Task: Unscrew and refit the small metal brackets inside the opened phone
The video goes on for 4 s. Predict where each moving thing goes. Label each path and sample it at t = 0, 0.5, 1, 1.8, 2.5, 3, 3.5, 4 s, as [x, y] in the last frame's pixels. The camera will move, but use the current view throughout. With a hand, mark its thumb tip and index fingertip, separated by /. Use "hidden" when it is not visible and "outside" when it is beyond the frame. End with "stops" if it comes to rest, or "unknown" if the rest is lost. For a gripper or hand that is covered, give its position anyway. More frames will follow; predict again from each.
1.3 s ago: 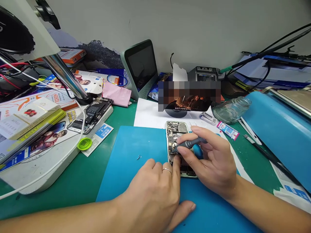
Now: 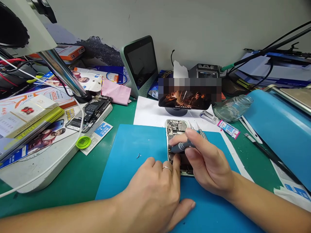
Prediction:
grey precision screwdriver: [180, 147] [180, 147] [181, 147] [180, 146] [180, 147] [182, 147] [184, 147] [189, 147]
left hand: [194, 200]/[177, 161] [194, 200]/[177, 161] [194, 201]/[178, 161] [194, 200]/[178, 162] [193, 200]/[174, 169] [191, 201]/[176, 177] [191, 200]/[176, 171] [190, 200]/[176, 169]
right hand: [187, 151]/[187, 129] [188, 150]/[182, 131] [189, 146]/[181, 132] [187, 147]/[178, 133] [181, 154]/[180, 137] [182, 154]/[185, 134] [182, 152]/[191, 128] [183, 153]/[200, 129]

